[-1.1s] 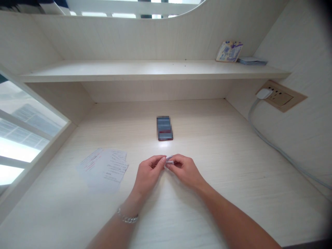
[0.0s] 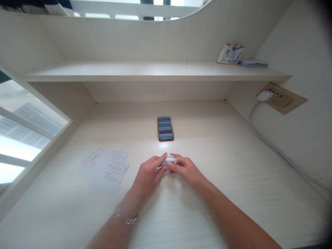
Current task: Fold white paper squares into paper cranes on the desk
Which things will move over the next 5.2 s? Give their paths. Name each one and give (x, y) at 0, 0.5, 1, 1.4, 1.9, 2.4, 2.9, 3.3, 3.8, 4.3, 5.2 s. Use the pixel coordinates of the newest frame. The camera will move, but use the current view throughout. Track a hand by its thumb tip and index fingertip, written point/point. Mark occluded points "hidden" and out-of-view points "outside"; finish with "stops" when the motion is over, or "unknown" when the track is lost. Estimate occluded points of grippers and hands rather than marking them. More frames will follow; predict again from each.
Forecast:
folded white paper: (169, 160) (165, 159) (170, 166) (169, 163) (164, 166) (164, 167) (164, 169) (166, 170) (167, 169) (167, 171) (169, 174)
left hand: (167, 167)/(169, 154) (164, 163)/(167, 153) (169, 168)/(173, 164) (175, 170)/(171, 155) (167, 162)/(168, 156) (166, 160)/(168, 157) (168, 163)/(169, 157) (169, 166)/(170, 156) (170, 165)/(170, 157) (172, 166)/(176, 162) (173, 171)/(178, 172)
right hand: (170, 164)/(165, 166) (174, 159)/(166, 159) (173, 166)/(170, 162) (173, 161)/(170, 161) (168, 164)/(168, 161) (170, 163)/(167, 161) (168, 165)/(166, 162) (169, 166)/(166, 162) (171, 165)/(167, 162) (170, 165)/(165, 161) (170, 165)/(167, 164)

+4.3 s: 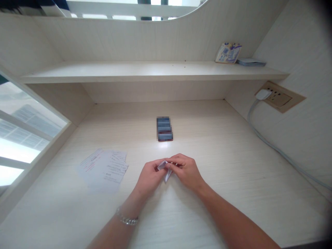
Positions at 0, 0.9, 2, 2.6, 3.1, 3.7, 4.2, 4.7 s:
left hand: (170, 166)/(175, 162) (172, 171)/(177, 172) (171, 173)/(178, 172) (172, 171)/(178, 170) (172, 170)/(177, 169) (166, 166)/(169, 154) (166, 167)/(169, 155) (165, 170)/(170, 155)
right hand: (168, 165)/(164, 161) (168, 165)/(166, 164) (169, 167)/(166, 165) (169, 169)/(165, 167) (171, 164)/(170, 163) (172, 165)/(167, 160) (173, 163)/(169, 161) (172, 167)/(165, 162)

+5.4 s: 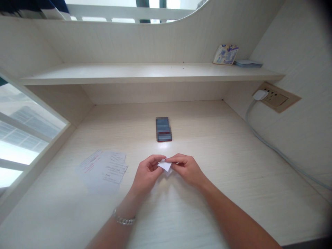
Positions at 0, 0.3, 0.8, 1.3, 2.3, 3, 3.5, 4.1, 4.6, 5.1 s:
left hand: (166, 168)/(166, 158) (167, 166)/(166, 159) (169, 166)/(169, 162) (166, 164)/(166, 161) (162, 159)/(166, 156) (165, 166)/(167, 158) (164, 162)/(169, 158) (166, 164)/(168, 164) stops

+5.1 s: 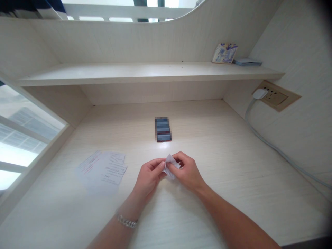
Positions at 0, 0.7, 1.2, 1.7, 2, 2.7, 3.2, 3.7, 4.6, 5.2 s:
folded white paper: (171, 166) (169, 166) (167, 167) (167, 169) (167, 170) (166, 170) (169, 174) (169, 181) stops
left hand: (167, 164)/(170, 160) (166, 165)/(167, 160) (165, 165)/(166, 163) (166, 165)/(167, 164) (166, 165)/(167, 165) (166, 165)/(167, 164) (169, 169)/(170, 168) (171, 176)/(171, 177) (169, 178)/(170, 179) (171, 174)/(171, 178)
right hand: (170, 164)/(170, 164) (170, 160)/(165, 159) (169, 162)/(164, 162) (169, 163)/(164, 163) (169, 163)/(164, 164) (168, 164)/(163, 163) (169, 163)/(166, 162) (172, 167)/(169, 162) stops

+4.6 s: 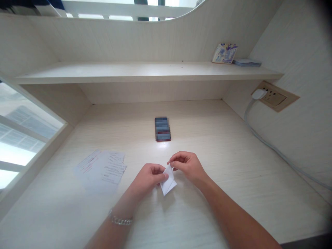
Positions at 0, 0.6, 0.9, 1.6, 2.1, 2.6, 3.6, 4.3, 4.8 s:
folded white paper: (168, 181) (169, 181) (168, 182) (168, 180) (169, 180) (168, 181) (168, 176) (166, 167) (166, 170)
left hand: (168, 177)/(169, 179) (170, 174)/(170, 178) (171, 174)/(171, 178) (171, 172)/(171, 176) (172, 174)/(171, 177) (171, 172)/(171, 176) (168, 166)/(170, 170) (164, 164)/(167, 160) (163, 165)/(166, 163)
right hand: (171, 163)/(170, 161) (168, 168)/(168, 161) (169, 166)/(169, 162) (168, 170)/(167, 162) (169, 162)/(168, 160) (167, 168)/(167, 163) (168, 165)/(167, 159) stops

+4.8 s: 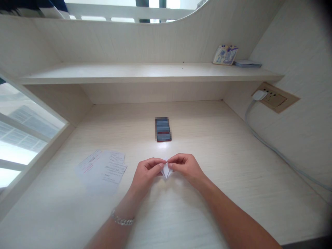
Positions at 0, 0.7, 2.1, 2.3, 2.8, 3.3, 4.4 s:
folded white paper: (167, 170) (167, 162) (168, 166) (166, 168) (165, 170) (167, 164) (167, 171)
left hand: (164, 165)/(167, 163) (167, 166)/(168, 168) (166, 165)/(165, 166) (166, 165)/(166, 167) (164, 165)/(163, 169) (163, 164)/(164, 167) (165, 167)/(165, 171)
right hand: (169, 166)/(168, 163) (168, 164)/(170, 156) (168, 162)/(167, 165) (167, 164)/(167, 167) (167, 164)/(164, 167) (167, 167)/(165, 161) (167, 167)/(168, 170)

